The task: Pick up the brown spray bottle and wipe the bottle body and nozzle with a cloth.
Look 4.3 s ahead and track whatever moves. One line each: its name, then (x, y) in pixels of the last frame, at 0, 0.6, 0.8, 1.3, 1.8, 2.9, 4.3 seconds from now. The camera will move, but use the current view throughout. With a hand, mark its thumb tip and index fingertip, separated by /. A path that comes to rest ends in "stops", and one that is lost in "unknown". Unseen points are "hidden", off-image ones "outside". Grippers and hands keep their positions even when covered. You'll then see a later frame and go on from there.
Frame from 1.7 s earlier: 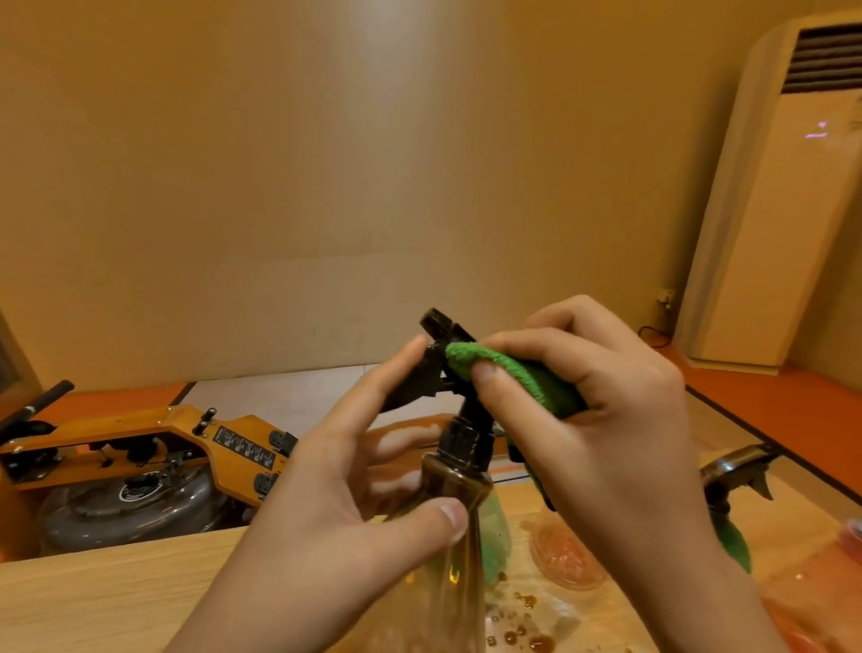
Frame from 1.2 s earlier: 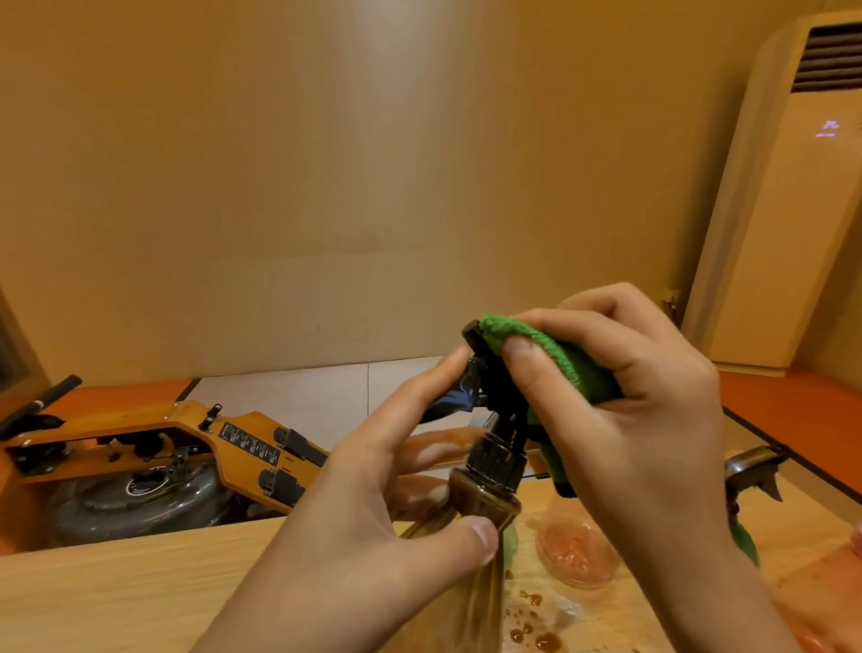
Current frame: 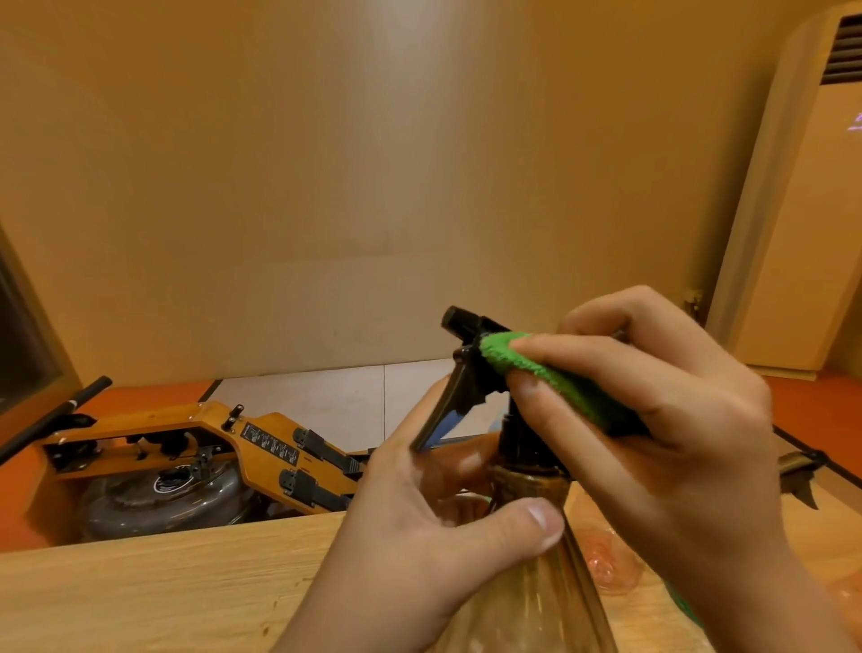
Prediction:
brown spray bottle: (525, 572) (506, 552) (507, 554) (522, 571) (514, 565) (494, 536) (484, 531)
green cloth: (566, 386) (572, 379) (575, 377) (570, 387) (579, 388) (583, 388) (578, 393)
left hand: (572, 563)/(499, 375) (553, 514)/(512, 391) (542, 518)/(506, 389) (546, 506)/(532, 410) (520, 562)/(534, 414) (506, 489)/(508, 388) (499, 470)/(492, 359)
right hand: (529, 370)/(519, 345) (525, 367)/(513, 340) (527, 365)/(519, 341) (516, 378)/(500, 352) (531, 375)/(506, 345) (553, 355)/(529, 336) (524, 369)/(519, 357)

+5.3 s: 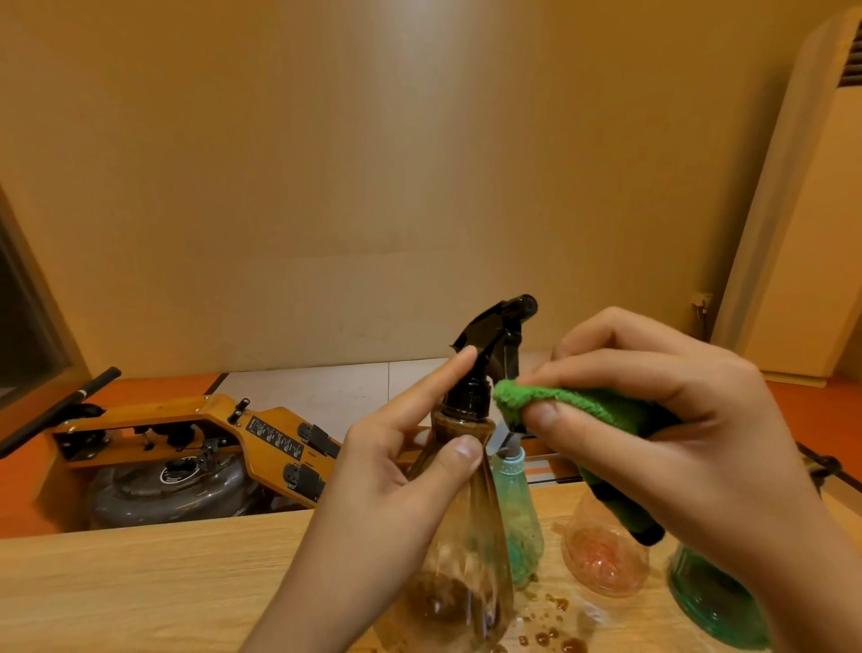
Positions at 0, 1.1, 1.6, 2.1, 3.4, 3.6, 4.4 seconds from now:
brown spray bottle: (455, 512) (426, 517) (434, 483) (439, 475) (463, 451) (483, 464) (457, 442)
green cloth: (593, 417) (553, 404) (569, 407) (523, 420) (547, 406) (572, 397) (542, 413)
left hand: (478, 438)/(486, 340) (476, 440)/(475, 328) (446, 408)/(414, 308) (435, 403)/(419, 310) (505, 506)/(458, 313) (534, 527)/(496, 324) (511, 502)/(461, 308)
right hand: (540, 401)/(515, 378) (510, 397)/(499, 376) (505, 394)/(497, 376) (465, 412)/(458, 397) (493, 397)/(486, 386) (506, 381)/(510, 372) (489, 414)/(481, 395)

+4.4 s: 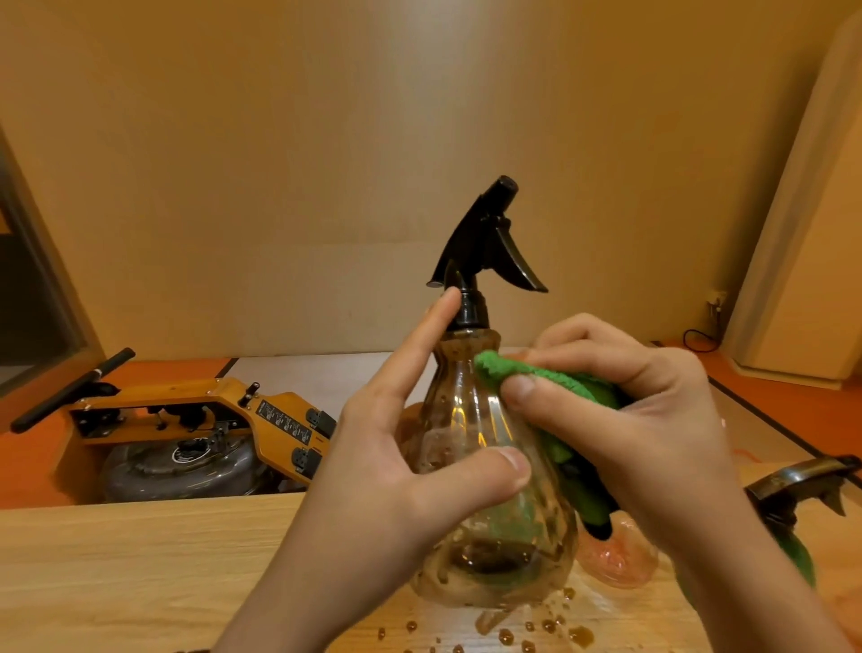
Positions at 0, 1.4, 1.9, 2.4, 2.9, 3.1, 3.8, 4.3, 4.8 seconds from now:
brown spray bottle: (478, 424) (504, 415) (494, 431) (492, 427) (452, 414) (480, 429) (435, 406) (481, 430) (460, 427)
green cloth: (566, 397) (583, 373) (577, 377) (585, 385) (556, 422) (571, 390) (554, 427) (573, 385) (570, 415)
left hand: (531, 485)/(486, 289) (536, 490)/(488, 291) (542, 499)/(499, 295) (535, 485)/(526, 304) (502, 466)/(483, 282) (520, 492)/(518, 305) (482, 470)/(452, 276) (514, 514)/(493, 297) (509, 505)/(498, 293)
right hand: (511, 397)/(503, 378) (544, 362)/(523, 350) (520, 367)/(519, 329) (527, 371)/(521, 346) (496, 416)/(476, 397) (510, 382)/(496, 354) (489, 421)/(469, 402) (507, 373)/(508, 350) (508, 412)/(492, 390)

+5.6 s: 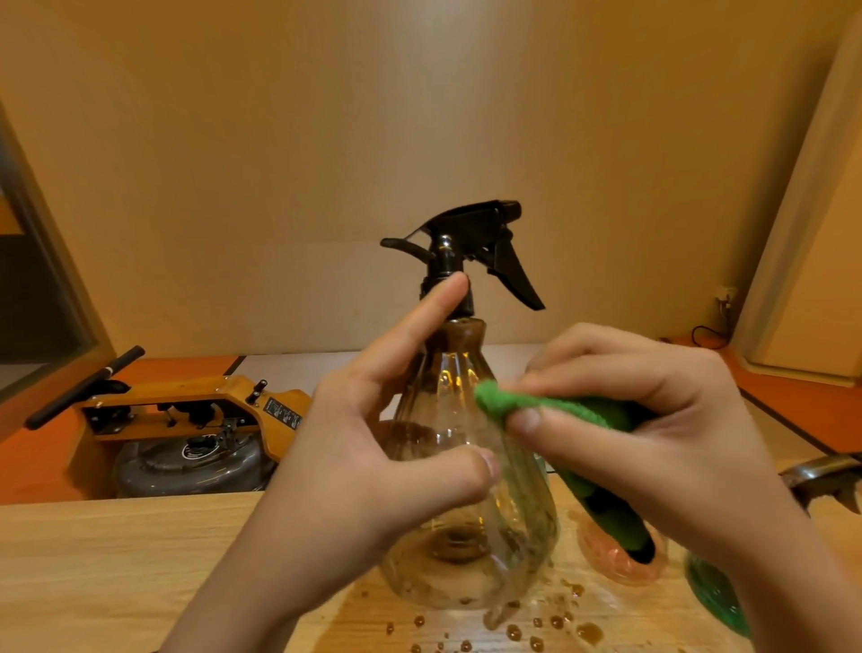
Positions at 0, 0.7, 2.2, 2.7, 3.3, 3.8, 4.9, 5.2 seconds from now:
brown spray bottle: (461, 417) (499, 419) (508, 435) (499, 432) (484, 419) (492, 424) (470, 421) (460, 423)
green cloth: (579, 417) (593, 373) (610, 379) (600, 379) (588, 406) (599, 386) (590, 411) (568, 410)
left hand: (508, 494)/(488, 278) (521, 474)/(516, 319) (535, 508)/(530, 304) (528, 499)/(510, 293) (520, 483)/(499, 283) (535, 506)/(496, 290) (501, 452)/(475, 290) (488, 441)/(471, 290)
right hand: (506, 426)/(499, 401) (542, 365)/(529, 348) (544, 372)/(548, 354) (528, 376)/(532, 354) (535, 396)/(504, 346) (538, 373)/(523, 343) (529, 411)/(509, 382) (503, 405)/(492, 377)

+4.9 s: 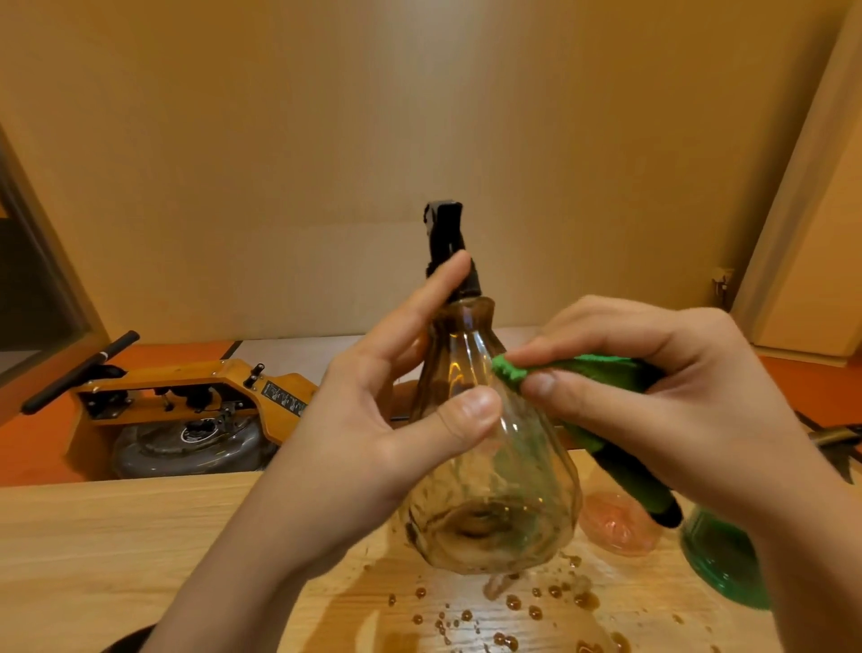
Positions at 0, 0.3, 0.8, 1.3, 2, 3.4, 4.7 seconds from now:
brown spray bottle: (473, 390) (463, 394) (491, 396) (493, 397) (485, 395) (490, 389) (485, 398)
green cloth: (595, 380) (573, 380) (581, 354) (586, 354) (594, 373) (589, 354) (599, 381)
left hand: (505, 421)/(478, 257) (491, 411)/(473, 257) (500, 392)/(500, 251) (493, 390)/(504, 266) (529, 417)/(510, 258) (482, 460)/(496, 250) (548, 431)/(496, 237)
right hand: (532, 380)/(512, 352) (506, 375)/(495, 348) (526, 339)/(515, 304) (532, 340)/(522, 305) (532, 364)/(521, 342) (542, 339)/(524, 318) (528, 375)/(516, 364)

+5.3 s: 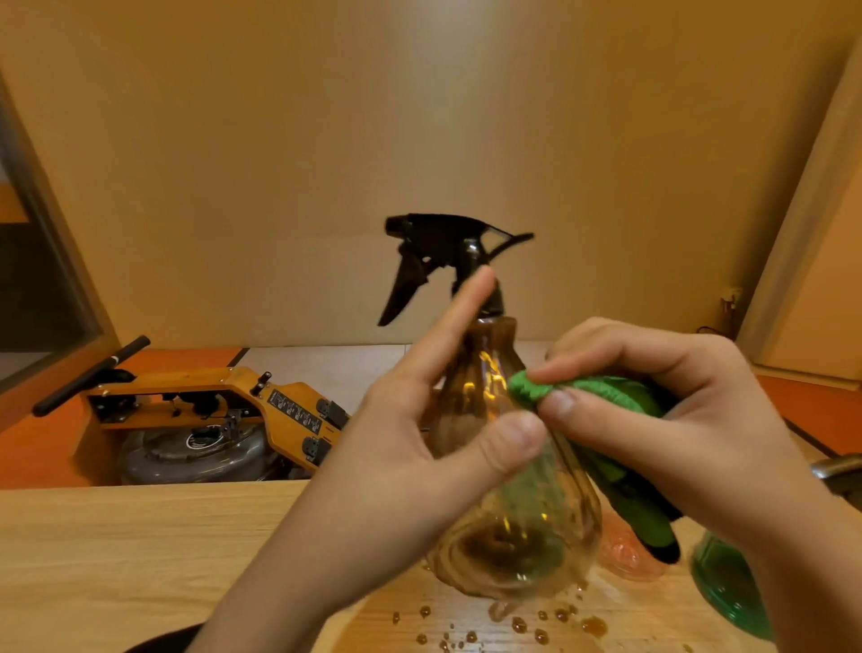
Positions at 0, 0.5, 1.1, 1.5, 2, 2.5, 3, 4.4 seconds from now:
brown spray bottle: (498, 412) (460, 365) (504, 370) (489, 363) (506, 355) (461, 332) (471, 343) (505, 328)
green cloth: (606, 407) (597, 380) (626, 358) (614, 385) (643, 377) (642, 399) (611, 377) (639, 364)
left hand: (570, 427)/(494, 245) (509, 439)/(445, 226) (604, 565)/(526, 272) (580, 558)/(528, 270) (594, 573)/(536, 270) (548, 523)/(474, 244) (576, 538)/(503, 253) (594, 518)/(520, 267)
right hand: (548, 400)/(533, 385) (560, 339)/(554, 326) (617, 317)/(622, 302) (547, 368)/(537, 347) (578, 361)/(559, 340) (576, 376)/(550, 355) (543, 354)/(535, 336) (572, 338)/(561, 323)

